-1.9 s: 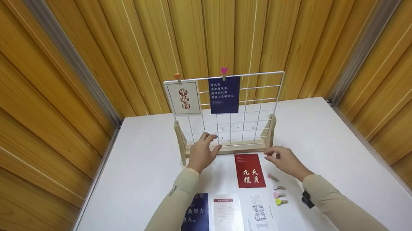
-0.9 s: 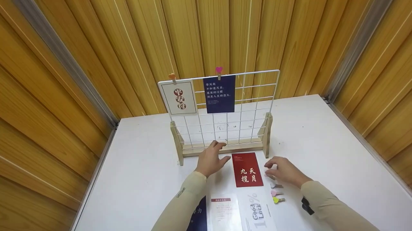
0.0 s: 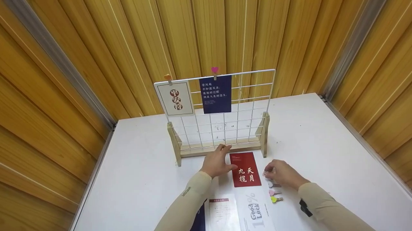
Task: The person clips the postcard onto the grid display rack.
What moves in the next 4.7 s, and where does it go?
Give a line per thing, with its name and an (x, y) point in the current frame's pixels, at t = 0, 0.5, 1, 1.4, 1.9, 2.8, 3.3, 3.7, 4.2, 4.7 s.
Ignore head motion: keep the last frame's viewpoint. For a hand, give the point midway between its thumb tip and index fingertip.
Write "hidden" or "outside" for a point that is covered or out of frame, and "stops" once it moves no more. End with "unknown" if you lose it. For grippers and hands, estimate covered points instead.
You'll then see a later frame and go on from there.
red postcard with white calligraphy: (245, 169) (245, 169) (246, 170) (246, 170) (246, 170) (247, 169) (247, 169) (247, 167) (246, 160) (247, 150)
pale pink heart clothespin: (265, 174) (265, 173) (266, 172) (271, 163) (271, 161) (266, 163) (266, 163) (266, 162) (268, 162) (270, 161)
left hand: (237, 158) (243, 162) (244, 165) (243, 167) (244, 167) (242, 166) (242, 161) (243, 155) (244, 150) (246, 142)
right hand: (268, 177) (267, 177) (268, 174) (271, 163) (272, 163) (272, 164) (272, 164) (273, 163) stops

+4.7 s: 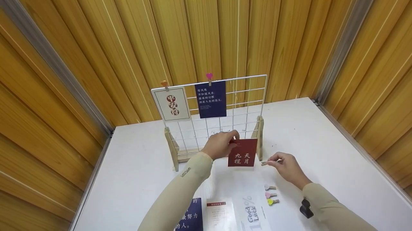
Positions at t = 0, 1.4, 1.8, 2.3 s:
red postcard with white calligraphy: (243, 153) (253, 103) (252, 99) (250, 96)
pale pink heart clothespin: (265, 164) (270, 162) (271, 161) (272, 148)
left hand: (241, 145) (251, 95) (248, 91) (247, 87)
right hand: (271, 165) (276, 163) (277, 163) (279, 150)

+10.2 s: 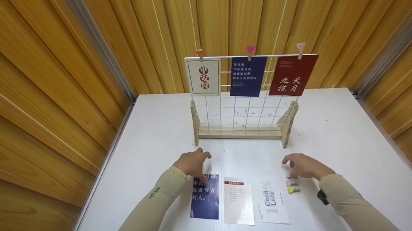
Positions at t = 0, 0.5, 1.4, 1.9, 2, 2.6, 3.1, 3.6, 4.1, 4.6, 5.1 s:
navy postcard with large white text: (205, 196) (205, 196) (205, 197) (205, 189) (205, 187) (208, 172) (208, 157) (211, 141) (210, 129) (211, 126) (211, 124)
pale gray heart clothespin: (290, 176) (290, 176) (289, 170) (287, 168) (286, 168) (285, 169) (284, 169) (287, 171) stops
left hand: (213, 172) (208, 181) (205, 185) (203, 175) (203, 173) (205, 158) (205, 145) (207, 133) (206, 123) (206, 120) (207, 118)

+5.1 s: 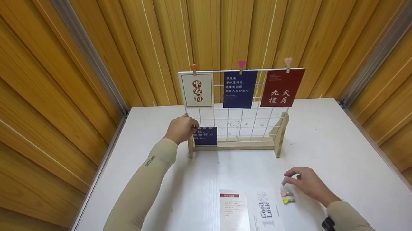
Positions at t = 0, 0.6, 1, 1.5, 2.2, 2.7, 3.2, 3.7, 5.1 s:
pale gray heart clothespin: (284, 182) (283, 183) (281, 183) (276, 179) (252, 161) (234, 139) (219, 127) (211, 122) (202, 116)
left hand: (200, 130) (200, 129) (198, 124) stops
right hand: (288, 181) (287, 182) (286, 182) (280, 179) (255, 162) (236, 140) (223, 128) (214, 123) (206, 119)

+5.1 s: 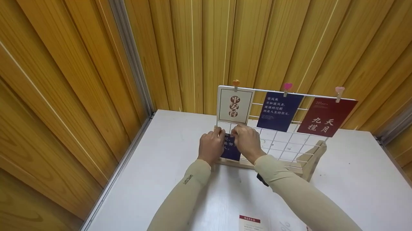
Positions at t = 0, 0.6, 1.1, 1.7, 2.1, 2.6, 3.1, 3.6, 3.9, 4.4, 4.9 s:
left hand: (227, 136) (226, 136) (226, 136) (226, 136) (227, 136) (227, 136) (227, 138) (230, 144) (232, 151) (240, 166) (246, 183)
right hand: (236, 136) (235, 135) (235, 132) (242, 136) (257, 147) (278, 166) (297, 180) (306, 185) (312, 186) (319, 194) (316, 208)

